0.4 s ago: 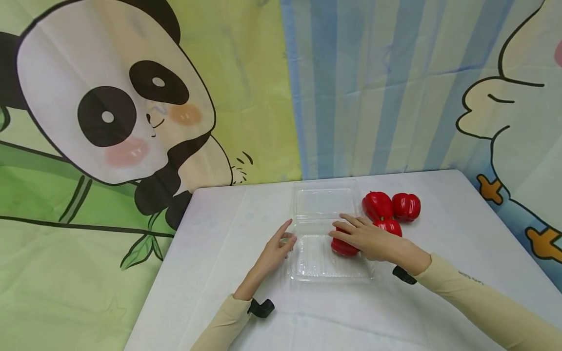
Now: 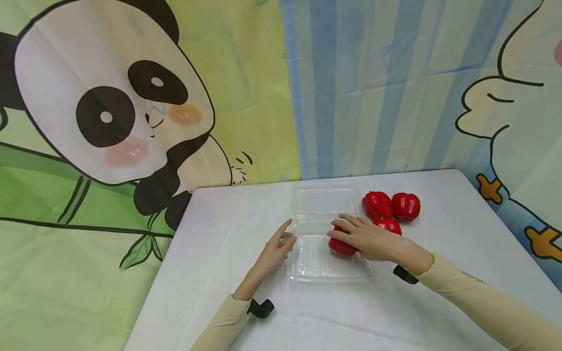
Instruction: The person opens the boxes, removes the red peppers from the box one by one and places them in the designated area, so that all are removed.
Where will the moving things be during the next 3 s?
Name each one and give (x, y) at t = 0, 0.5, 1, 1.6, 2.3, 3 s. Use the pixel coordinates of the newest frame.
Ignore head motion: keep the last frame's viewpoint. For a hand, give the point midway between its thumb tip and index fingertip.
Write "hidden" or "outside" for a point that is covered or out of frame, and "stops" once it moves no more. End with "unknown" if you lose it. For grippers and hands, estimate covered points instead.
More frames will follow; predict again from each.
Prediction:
red bell pepper: (343, 242) (347, 238) (358, 234) (379, 231) (414, 228) (414, 235)
right hand: (344, 247) (347, 244) (360, 241) (383, 237) (415, 235) (413, 240)

